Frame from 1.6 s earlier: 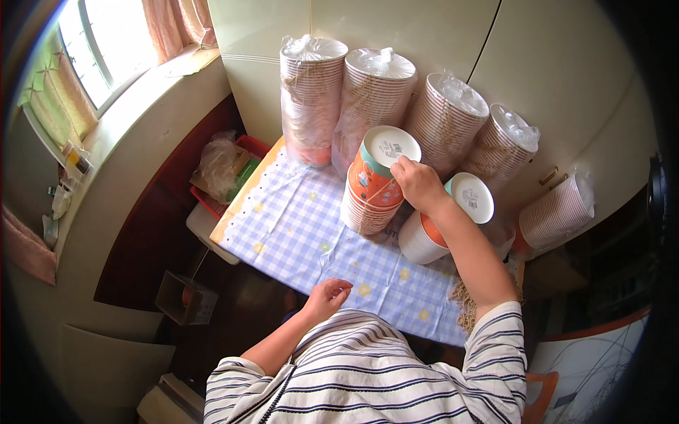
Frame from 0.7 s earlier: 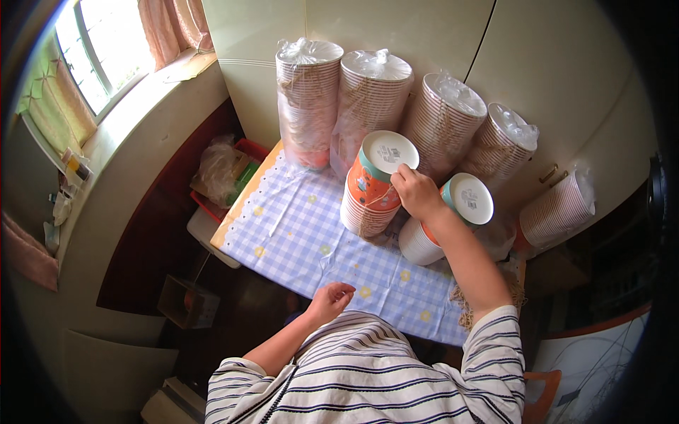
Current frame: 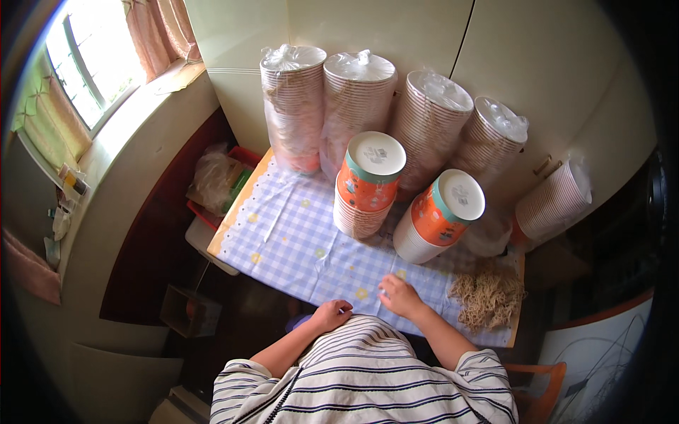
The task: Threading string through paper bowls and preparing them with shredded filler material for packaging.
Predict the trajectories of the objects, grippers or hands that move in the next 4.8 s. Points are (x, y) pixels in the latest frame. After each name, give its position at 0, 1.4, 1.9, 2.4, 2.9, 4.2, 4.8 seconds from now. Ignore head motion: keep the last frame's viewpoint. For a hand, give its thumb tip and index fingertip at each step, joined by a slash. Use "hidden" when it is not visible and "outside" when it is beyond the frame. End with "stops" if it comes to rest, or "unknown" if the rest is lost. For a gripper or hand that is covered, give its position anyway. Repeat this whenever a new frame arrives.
left hand: (351, 313)/(351, 308) (341, 183)/(345, 174) (344, 186)/(350, 179) (348, 189)/(345, 173) (348, 198)/(347, 180) (347, 205)/(344, 182) (348, 204)/(343, 179)
right hand: (379, 297)/(381, 290) (399, 194)/(401, 189) (401, 191)/(399, 185) (399, 187)/(402, 172) (395, 193)/(398, 180) (389, 191)/(395, 171) (368, 220)/(375, 217)

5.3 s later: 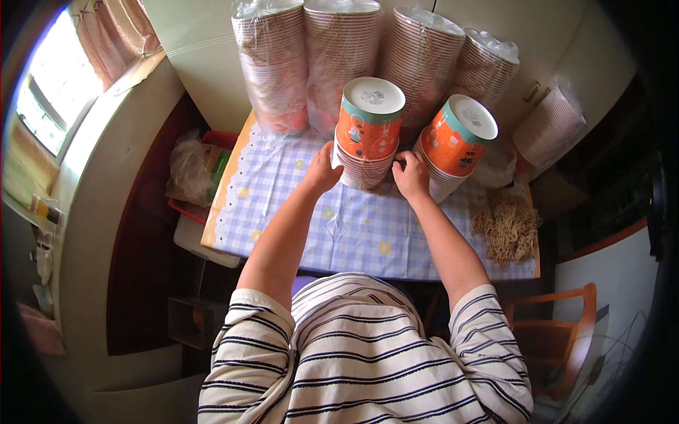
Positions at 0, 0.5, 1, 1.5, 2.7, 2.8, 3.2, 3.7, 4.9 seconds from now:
orange paper bowl with white interior: (458, 135) (458, 135) (458, 135) (458, 135) (458, 135) (458, 135) (456, 136) (472, 116) (409, 252)
left hand: (341, 167)/(329, 143) (332, 205)/(322, 182) (327, 210)/(320, 192) (335, 258)/(341, 243) (340, 246)/(339, 234) (344, 245)/(344, 233) (361, 250)/(362, 241) (409, 221)/(410, 212) (384, 224)/(386, 216)
right hand: (396, 162)/(400, 158) (392, 179)/(394, 179) (385, 198)/(391, 196) (394, 254)/(397, 246) (409, 152)/(413, 145) (414, 141)/(417, 134) (461, 152)/(472, 137) (486, 125)/(497, 116) (440, 226)/(437, 209)

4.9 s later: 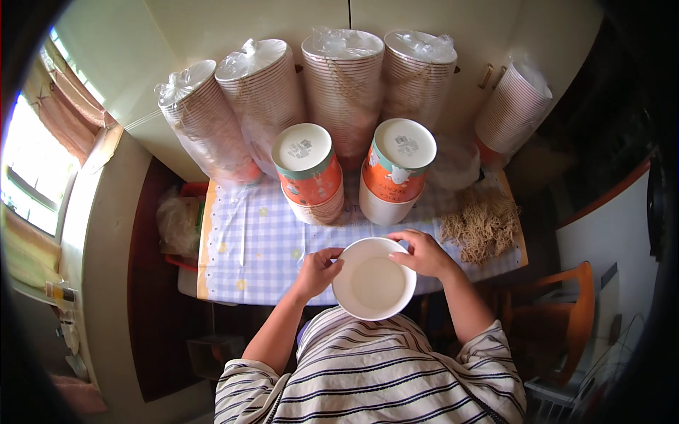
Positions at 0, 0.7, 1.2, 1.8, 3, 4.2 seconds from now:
orange paper bowl with white interior: (373, 279) (372, 263) (372, 251) (373, 274) (371, 288) (369, 278)
left hand: (341, 261)/(344, 251) (321, 260)/(332, 239) (332, 255)/(332, 240) (334, 253)/(338, 245) (348, 251)/(342, 255) (320, 244)/(322, 244)
right hand: (393, 255)/(391, 237) (410, 232)/(404, 225) (416, 235)/(414, 219) (398, 233)/(395, 230) (397, 249)/(392, 242) (397, 242)/(391, 237)

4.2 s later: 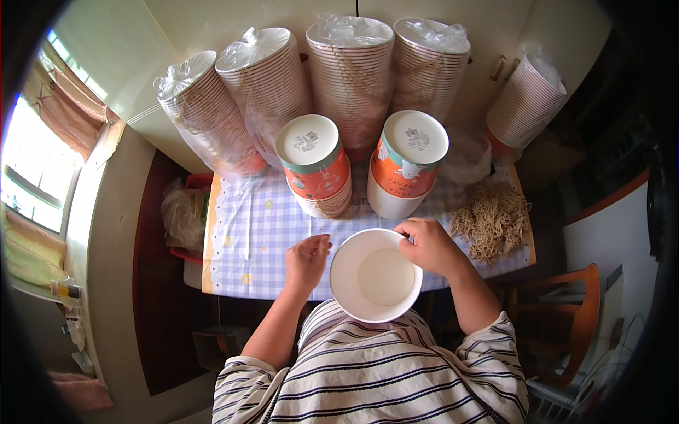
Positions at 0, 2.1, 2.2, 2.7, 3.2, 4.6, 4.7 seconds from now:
orange paper bowl with white interior: (376, 276) (383, 239) stops
piece of tan string: hidden hidden hidden (489, 197) (525, 189) (375, 282) (375, 282)
left hand: (326, 240)/(328, 239) (344, 282)/(344, 275) (343, 282)/(343, 276) (345, 279)/(345, 273) (346, 276)/(346, 269) (371, 287)/(372, 286) (372, 287)/(372, 285)
right hand: (405, 239)/(399, 234) (466, 224)/(467, 224) (467, 223)/(469, 223) (513, 172)/(509, 174) (564, 148)/(558, 144) (381, 284)/(384, 280) (381, 284)/(384, 280)

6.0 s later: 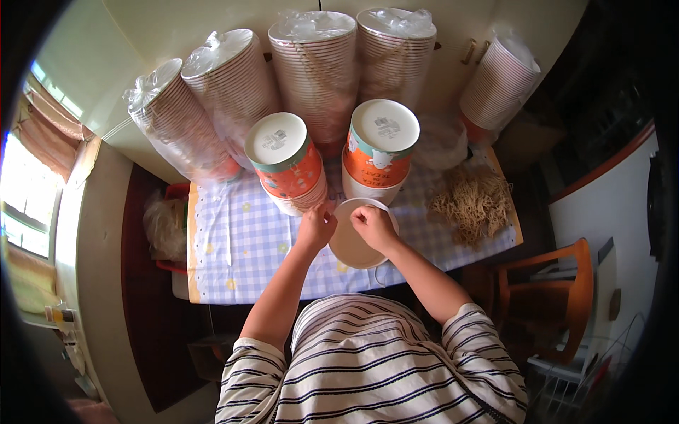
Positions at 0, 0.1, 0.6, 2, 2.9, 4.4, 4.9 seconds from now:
orange paper bowl with white interior: (362, 234) (366, 237) (363, 242) (362, 243) (344, 223) (343, 225) (336, 222)
piece of tan string: (377, 276) (369, 267) (333, 229) (334, 229) (335, 262) stops
left hand: (333, 216)/(330, 206) (333, 224)/(332, 213) (326, 232)/(330, 227) (320, 228)/(323, 230) (331, 270)/(334, 270) (331, 273)/(329, 261) (330, 267)/(331, 269)
right hand: (353, 219)/(355, 219) (350, 217)/(351, 218) (343, 227)/(345, 227) (345, 232)/(343, 227) (340, 287)/(337, 283) (337, 274)/(338, 275) (338, 265)/(339, 263)

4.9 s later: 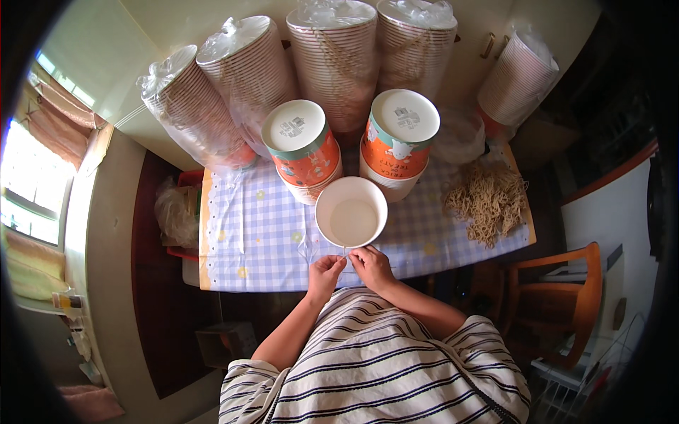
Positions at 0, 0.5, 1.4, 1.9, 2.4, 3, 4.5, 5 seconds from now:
left hand: (344, 258)/(344, 259) (342, 258)/(343, 263) (334, 257)/(332, 258) (331, 255)/(331, 256) (339, 260)/(339, 262) (343, 264)/(344, 265) (340, 266)/(336, 264) (340, 266)/(339, 263)
right hand: (352, 256)/(353, 254) (347, 260)/(340, 260) (344, 249)/(335, 242) (344, 247)/(336, 242) (347, 258)/(351, 256) (349, 262)/(349, 259) stops

